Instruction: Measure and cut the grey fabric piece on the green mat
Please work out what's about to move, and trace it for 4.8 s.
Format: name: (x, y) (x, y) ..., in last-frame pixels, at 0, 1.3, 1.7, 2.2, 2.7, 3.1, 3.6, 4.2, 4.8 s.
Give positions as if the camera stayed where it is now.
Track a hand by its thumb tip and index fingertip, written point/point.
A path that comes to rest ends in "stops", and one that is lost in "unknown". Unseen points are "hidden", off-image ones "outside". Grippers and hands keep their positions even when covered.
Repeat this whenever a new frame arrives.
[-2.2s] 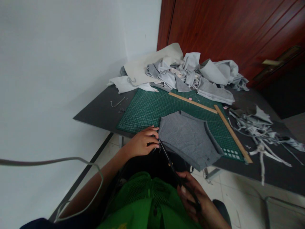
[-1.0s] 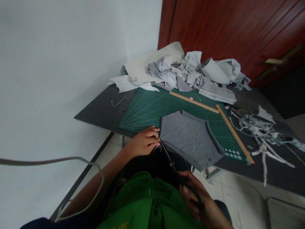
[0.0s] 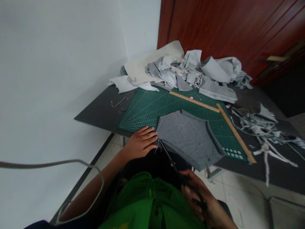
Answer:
black tailor's scissors: (181, 177) (179, 171) (179, 171) (179, 172) (179, 172) (180, 173) (179, 173) (179, 171) (178, 170)
right hand: (185, 184)/(180, 176) (183, 178)/(176, 171) (184, 176)/(177, 171) (185, 177)/(177, 172) (185, 179)/(177, 172) (185, 179)/(177, 172) (184, 180)/(177, 172) (184, 176)/(177, 171) (184, 175)/(177, 169)

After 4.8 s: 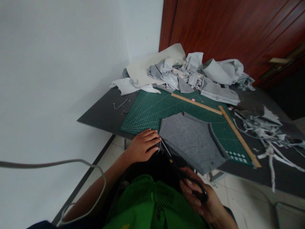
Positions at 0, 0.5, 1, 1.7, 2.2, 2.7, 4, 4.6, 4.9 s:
right hand: (187, 179)/(180, 172) (186, 177)/(178, 171) (183, 179)/(177, 172) (182, 178)/(178, 171) (182, 179)/(177, 172) (185, 177)/(178, 171) (184, 176)/(177, 171) (181, 175)/(176, 169) (180, 176)/(175, 169)

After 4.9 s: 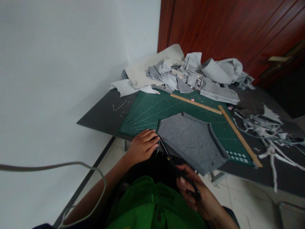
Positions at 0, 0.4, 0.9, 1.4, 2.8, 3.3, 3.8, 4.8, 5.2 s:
black tailor's scissors: (178, 171) (178, 172) (178, 172) (177, 172) (185, 146) hidden hidden (191, 177) (207, 153)
grey fabric piece: (192, 141) (192, 140) (192, 141) (191, 141) (187, 128) (169, 113) (155, 111) stops
left hand: (157, 145)/(161, 140) (157, 144)/(160, 139) (157, 144)/(159, 139) (157, 142)/(159, 134) (163, 134)/(165, 131) (158, 123)/(156, 119) (157, 133)/(158, 122) (173, 129)/(167, 125) (174, 138)/(174, 129)
right hand: (180, 177)/(175, 170) (180, 178)/(176, 171) (181, 178)/(176, 171) (179, 178)/(176, 170) (186, 149)/(184, 146) unknown

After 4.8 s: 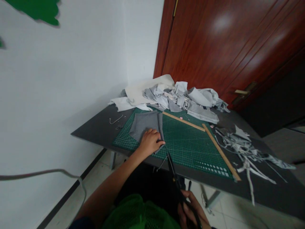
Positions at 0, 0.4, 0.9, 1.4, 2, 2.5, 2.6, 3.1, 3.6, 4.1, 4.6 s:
black tailor's scissors: (180, 191) (194, 166) (198, 169) (202, 168) (207, 197) (188, 189) (185, 187) (182, 187) (181, 189) (184, 195) (184, 196)
grey fabric piece: (147, 127) (147, 125) (147, 126) (145, 131) (143, 133) (144, 132) (144, 131) (144, 131) (143, 130) (145, 133) (145, 133)
left hand: (165, 143)/(159, 140) (165, 152)/(165, 144) (166, 148)/(167, 140) (169, 154)/(167, 142) (174, 153)/(167, 145) (169, 152)/(172, 151) (169, 153)/(172, 150) (168, 162)/(173, 149) (167, 153)/(169, 152) (174, 162)/(176, 154) (171, 159)/(175, 153)
right hand: (185, 201)/(178, 194) (195, 172)/(193, 169) (204, 174)/(197, 171) (206, 174)/(203, 172) (215, 210)/(210, 201) (194, 202)/(190, 194) (191, 202)/(187, 193) (185, 196)/(183, 190) (185, 197)/(182, 192) (188, 205)/(185, 198) (190, 205)/(186, 200)

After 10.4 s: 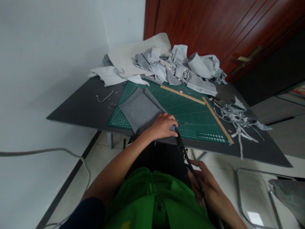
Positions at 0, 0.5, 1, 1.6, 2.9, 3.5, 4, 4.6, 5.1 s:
black tailor's scissors: (190, 167) (191, 165) (190, 164) (190, 165) (190, 164) (189, 161) stops
left hand: (177, 135)/(176, 129) (176, 135)/(177, 128) (176, 136)/(176, 126) (176, 135)/(178, 123) (176, 136)/(177, 127) (176, 135)/(176, 124) stops
right hand: (189, 170)/(186, 165) (189, 166)/(188, 163) (188, 165)/(187, 161) (187, 167)/(185, 161) (189, 167)/(187, 162) (187, 162)/(184, 158) (183, 163)/(183, 158) (184, 164)/(184, 158) (186, 163)/(185, 159)

